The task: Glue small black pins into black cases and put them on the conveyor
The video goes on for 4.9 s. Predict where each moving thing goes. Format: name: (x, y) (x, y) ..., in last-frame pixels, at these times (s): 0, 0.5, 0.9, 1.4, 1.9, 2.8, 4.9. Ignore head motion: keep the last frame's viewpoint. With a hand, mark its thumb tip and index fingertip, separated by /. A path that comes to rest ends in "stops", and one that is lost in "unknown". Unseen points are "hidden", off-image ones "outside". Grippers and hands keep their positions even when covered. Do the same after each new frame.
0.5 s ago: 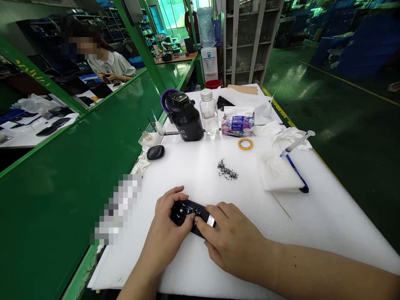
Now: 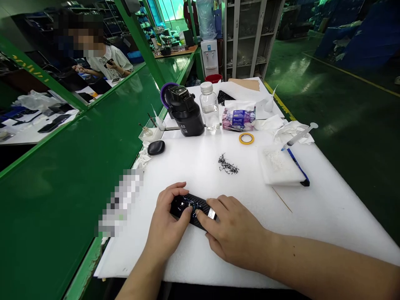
clear glue syringe: (299, 137) (299, 137) (299, 137) (299, 137) (299, 137) (299, 137) (282, 134)
left hand: (188, 205)/(187, 194) (190, 206)/(188, 195) (190, 204)/(187, 190) (189, 206)/(188, 191) (190, 206)/(188, 190) (176, 221)/(187, 186) unknown
right hand: (211, 232)/(197, 213) (210, 231)/(198, 213) (211, 230)/(198, 213) (210, 230)/(198, 212) (210, 232)/(198, 212) (217, 235)/(201, 218) (283, 134)/(280, 132)

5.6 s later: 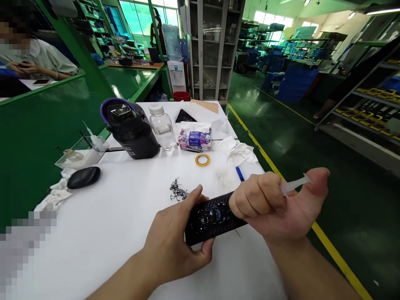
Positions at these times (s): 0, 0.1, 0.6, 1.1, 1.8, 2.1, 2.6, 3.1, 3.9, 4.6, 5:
black case with glossy raised centre: (216, 217) (216, 218) (214, 218) (214, 218) (214, 218) (209, 214) (173, 241) (163, 256) (140, 250) (158, 251) (158, 251)
clear glue syringe: (286, 188) (284, 189) (272, 191) (271, 192) (267, 195) (236, 214) (234, 170) (233, 167) stops
small black pin: hidden hidden hidden hidden hidden hidden hidden hidden (160, 193) (178, 202) (184, 202)
left hand: (206, 233)/(203, 185) (205, 233)/(203, 186) (202, 232)/(203, 188) (204, 232)/(205, 190) (203, 231)/(207, 190) (198, 226)/(204, 187) (155, 251)/(176, 210) (166, 205)/(171, 204) (162, 192)/(162, 191) (178, 200)/(179, 202) (181, 204)/(184, 204)
right hand: (330, 161)/(284, 204) (324, 163)/(283, 206) (301, 166)/(273, 207) (296, 167)/(271, 207) (298, 168)/(270, 213) (268, 216)/(245, 225) (227, 160)/(226, 169) (183, 256)/(173, 212) (168, 268)/(165, 220) (176, 215)/(177, 215) (183, 207)/(185, 211)

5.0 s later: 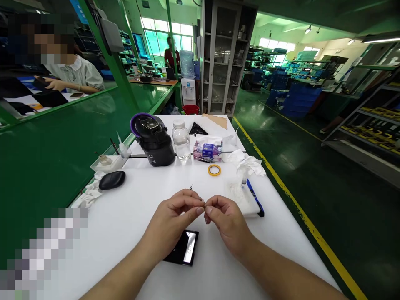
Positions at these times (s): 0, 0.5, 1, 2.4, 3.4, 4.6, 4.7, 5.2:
black case with glossy raised centre: (181, 247) (181, 247) (181, 247) (181, 247) (163, 251) (160, 254) stops
small black pin: (204, 205) (202, 206) (202, 207) (160, 212) hidden hidden hidden hidden
left hand: (202, 206)/(204, 207) (200, 208)/(196, 220) (200, 205)/(199, 218) (154, 218)/(158, 217) (157, 256)/(162, 253) (156, 246)/(155, 230) (157, 246)/(156, 230) (154, 244)/(152, 227)
right hand: (204, 209)/(205, 213) (205, 215)/(204, 220) (206, 213)/(204, 219) (188, 273)/(182, 233) (176, 278)/(166, 253) stops

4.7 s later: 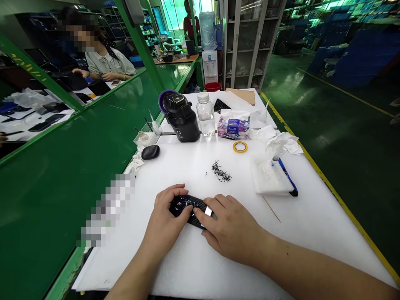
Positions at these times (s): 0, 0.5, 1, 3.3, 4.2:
left hand: (189, 205)/(187, 193) (186, 203)/(184, 190) (187, 219)/(185, 199) (185, 221)/(179, 195) (184, 201)/(180, 188)
right hand: (205, 231)/(196, 211) (206, 230)/(195, 211) (210, 230)/(195, 219) unknown

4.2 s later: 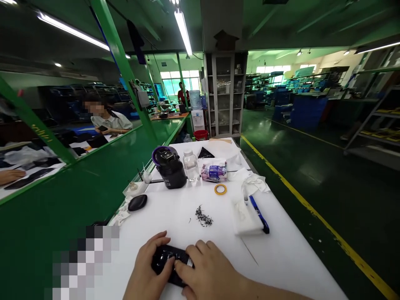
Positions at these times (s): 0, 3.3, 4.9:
black case with glossy raised centre: (173, 264) (207, 230) (194, 267)
clear glue syringe: (245, 193) (265, 182) (279, 187)
left hand: (168, 256)/(166, 240) (205, 243)/(206, 203) (193, 269)/(208, 238)
right hand: (180, 297)/(176, 265) (260, 181)/(260, 173) (273, 178)/(278, 195)

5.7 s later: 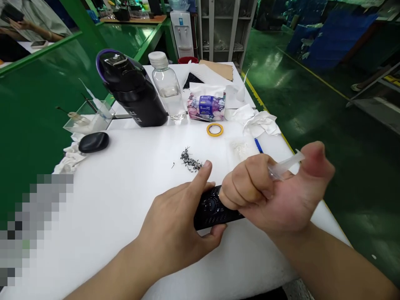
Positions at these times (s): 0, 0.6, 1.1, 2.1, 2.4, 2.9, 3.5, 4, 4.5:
black case with glossy raised centre: (216, 207) (215, 208) (215, 209) (207, 199) (202, 214) (196, 217) (176, 200) stops
clear glue syringe: (279, 168) (266, 176) (269, 172) (262, 157) (262, 144) (261, 137) stops
small black pin: (173, 165) (173, 165) (173, 165) (173, 165) (173, 165) (173, 165) (176, 174) (189, 175) (189, 180)
left hand: (212, 218)/(209, 161) (211, 219)/(214, 164) (216, 220)/(220, 166) (203, 209)/(212, 165) (191, 224)/(205, 187) (169, 173)/(175, 167) (168, 171)/(176, 172) (181, 175)/(189, 173) (182, 179)/(190, 181)
right hand: (326, 127)/(280, 195) (280, 138)/(270, 197) (287, 127)/(275, 196) (288, 128)/(261, 162) (261, 117)/(256, 134) (217, 219)/(207, 185) (183, 194)/(181, 181) (188, 177)/(189, 182) (189, 182)/(192, 186)

